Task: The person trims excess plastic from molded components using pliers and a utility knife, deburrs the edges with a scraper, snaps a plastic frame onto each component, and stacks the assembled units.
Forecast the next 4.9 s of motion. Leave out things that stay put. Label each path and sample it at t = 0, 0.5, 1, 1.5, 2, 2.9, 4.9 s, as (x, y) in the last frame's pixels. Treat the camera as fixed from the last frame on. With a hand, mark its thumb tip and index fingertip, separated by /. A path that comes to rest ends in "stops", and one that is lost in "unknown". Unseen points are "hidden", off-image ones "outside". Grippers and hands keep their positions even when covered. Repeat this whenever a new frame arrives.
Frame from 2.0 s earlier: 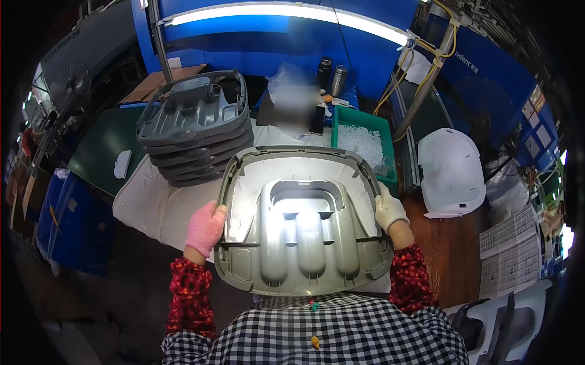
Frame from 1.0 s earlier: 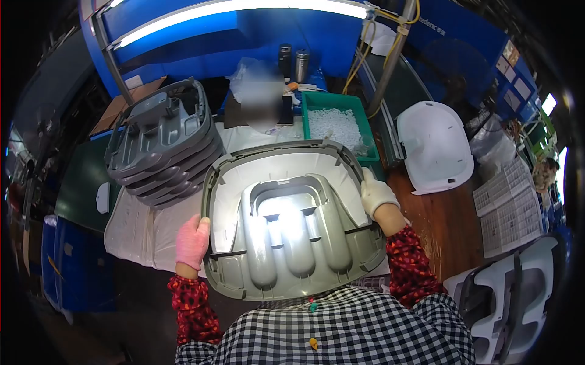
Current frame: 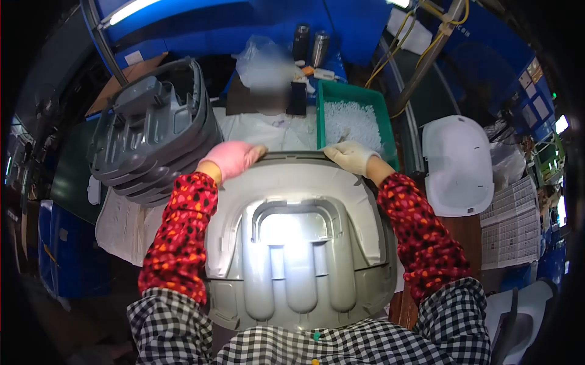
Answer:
white plastic seat with gray frame: (298, 239) (297, 240) (295, 239) (297, 240) (284, 251) (273, 244) hidden
left hand: (260, 152)/(261, 148) (271, 155)/(252, 164) (255, 139)/(254, 144) (272, 154)/(260, 154) (251, 227)/(230, 182) (213, 289)/(210, 281) (133, 98)/(134, 90)
right hand: (329, 146)/(328, 147) (324, 153)/(327, 156) (330, 131)/(338, 122) (310, 153)/(314, 151) (347, 224)/(375, 173) (379, 256)/(364, 238) (351, 252)/(354, 241)

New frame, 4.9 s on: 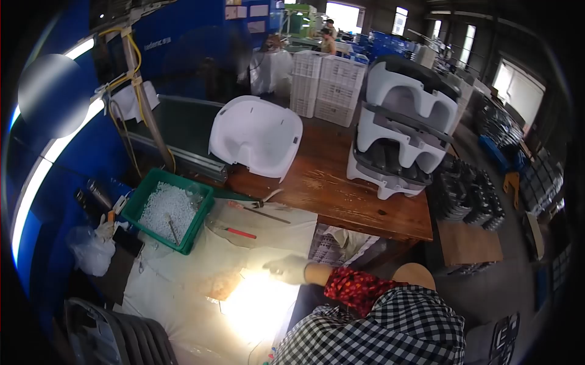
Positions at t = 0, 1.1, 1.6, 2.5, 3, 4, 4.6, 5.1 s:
stack of white and gray assembled seats: (400, 128) (400, 128) (412, 119) (428, 156) hidden hidden hidden hidden
right hand: (277, 259)/(269, 253) (364, 213)/(360, 213) (403, 188)/(401, 182) (377, 233)/(375, 219) outside unknown

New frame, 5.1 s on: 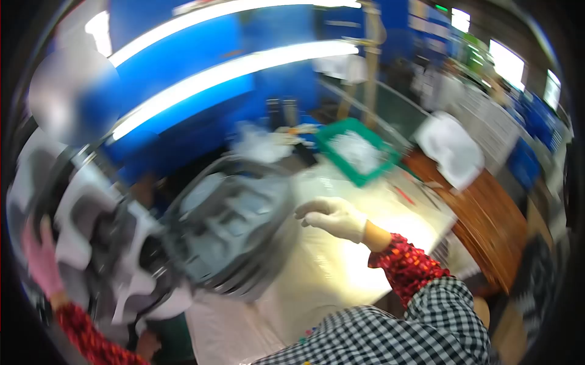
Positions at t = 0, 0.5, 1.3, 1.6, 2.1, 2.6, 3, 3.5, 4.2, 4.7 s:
stack of white and gray assembled seats: (96, 237) (118, 256) stops
white molded plastic seat shell: (450, 150) (450, 152) (412, 158) (385, 227) (389, 234) (381, 232) (380, 233) (389, 234) (385, 235) (378, 244)
cutting pliers: (431, 186) (431, 186) (431, 186) (431, 186) (433, 180) (400, 215) (397, 212) (417, 213) (388, 197) (345, 232)
left hand: (40, 223)/(29, 214) (380, 223)/(387, 213) (446, 208)/(444, 202) (408, 277)/(409, 270) (412, 272)/(404, 264) (391, 226)/(385, 223) (382, 225)/(378, 226) (400, 210)/(394, 213) (407, 224)/(401, 219) (402, 227)/(399, 224)
right hand: (308, 220)/(297, 214) (473, 162)/(483, 159) (446, 198)/(438, 188) (434, 203)/(429, 183) (430, 187)/(427, 188) (410, 214)/(393, 202) (405, 212)/(400, 205) (422, 214)/(414, 209) (396, 193)/(387, 192) (348, 227)/(345, 221)

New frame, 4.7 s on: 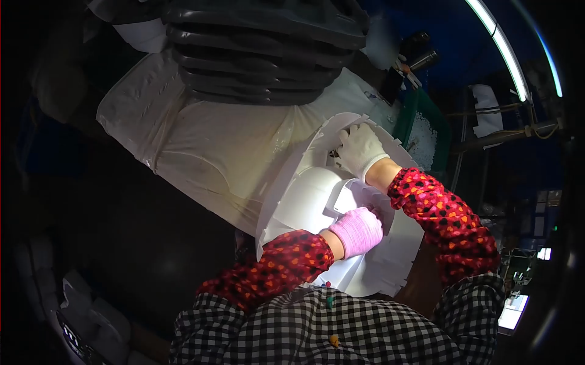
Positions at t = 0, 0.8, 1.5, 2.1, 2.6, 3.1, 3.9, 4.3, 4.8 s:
white molded plastic seat shell: (336, 208) (340, 212) (377, 226) (442, 233) (448, 238) (436, 241) (342, 205) (363, 217) (362, 217)
cutting pliers: (335, 155) (336, 158) (457, 228) (415, 260) stops
red utility knife: hidden hidden hidden (401, 218) (418, 214) (465, 237) (398, 216) (341, 192) (329, 183)
left hand: (370, 231)/(372, 225) (370, 239)/(370, 233) (403, 188)/(392, 177) (468, 183)/(463, 170) (400, 316)/(399, 298) (379, 306)/(383, 285) (284, 184)/(291, 180) (323, 176)/(316, 147) (326, 178)/(318, 149)
right hand: (344, 157)/(348, 150) (344, 157)/(345, 150) (449, 234)/(460, 223) (404, 222)/(404, 221) (415, 218)/(414, 212) (476, 253)/(483, 245) (404, 219)/(397, 205) (348, 204)/(336, 189) (339, 191)/(324, 181)

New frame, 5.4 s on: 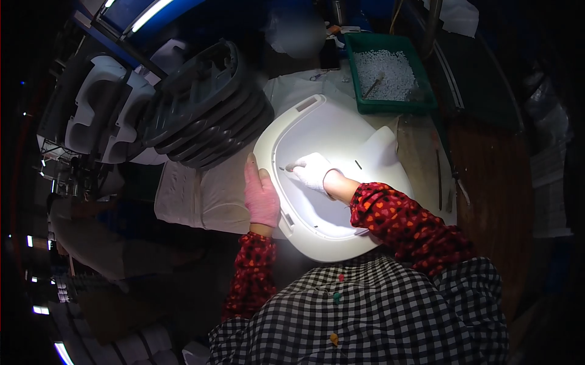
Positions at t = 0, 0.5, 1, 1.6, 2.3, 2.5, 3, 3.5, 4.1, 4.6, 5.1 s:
white molded plastic seat shell: (327, 178) (337, 179) (311, 190) (262, 217) stops
red utility knife: (292, 168) (399, 118) (400, 169) (334, 214) (324, 191) (324, 188) (327, 193) (338, 190) (322, 193) (322, 180) (313, 166)
left hand: (261, 170)/(252, 155) (357, 148)/(338, 118) (335, 186)/(320, 139) (264, 221)/(249, 185) (268, 221)/(257, 187) (275, 220)/(259, 184) (282, 225)/(260, 189) (275, 226)/(259, 193) (280, 231)/(258, 191) (282, 233)/(259, 193) (272, 230)/(253, 191)
right hand: (294, 169)/(286, 169) (400, 122)/(393, 125) (409, 173)/(402, 171) (339, 216)/(336, 207) (332, 197)/(330, 185) (333, 193)/(331, 181) (339, 198)/(342, 194) (347, 196)/(350, 193) (333, 198)/(339, 197) (330, 182)/(326, 173) (322, 165)/(315, 160)

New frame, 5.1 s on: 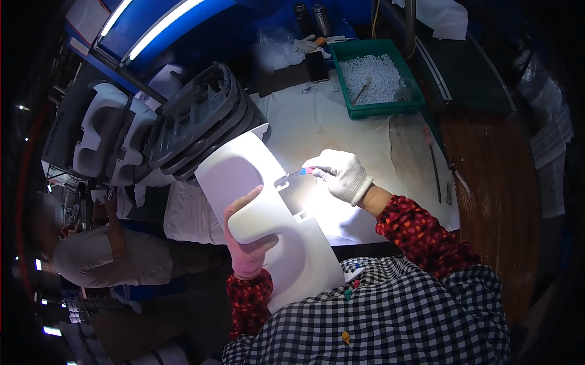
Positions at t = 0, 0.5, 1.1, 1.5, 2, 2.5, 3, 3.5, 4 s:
white molded plastic seat shell: (267, 221) (266, 216) (236, 153) (298, 141) (302, 135) (316, 138) (296, 140) (297, 134) (288, 140)
red utility knife: (306, 172) (337, 170) (391, 185) stops
thin metal tool with orange wrapped tip: (433, 165) (433, 165) (433, 143) (436, 97) (410, 86) (372, 64) (333, 90) (318, 99) (299, 120)
left hand: (273, 233)/(254, 199) (258, 222)/(242, 188) (247, 183)/(231, 118) (260, 136)/(254, 109) (264, 104)/(262, 92) (309, 98)/(306, 93) (274, 103)/(273, 101) (270, 102)/(270, 100) (262, 98)/(265, 97)
right hand: (315, 170)/(308, 166) (343, 173)/(338, 168) (429, 155)/(433, 148) (439, 105)/(438, 102) (413, 82)/(412, 78) (382, 77)/(373, 70) (348, 109)/(338, 91) (336, 123)/(325, 104) (341, 120)/(316, 112)

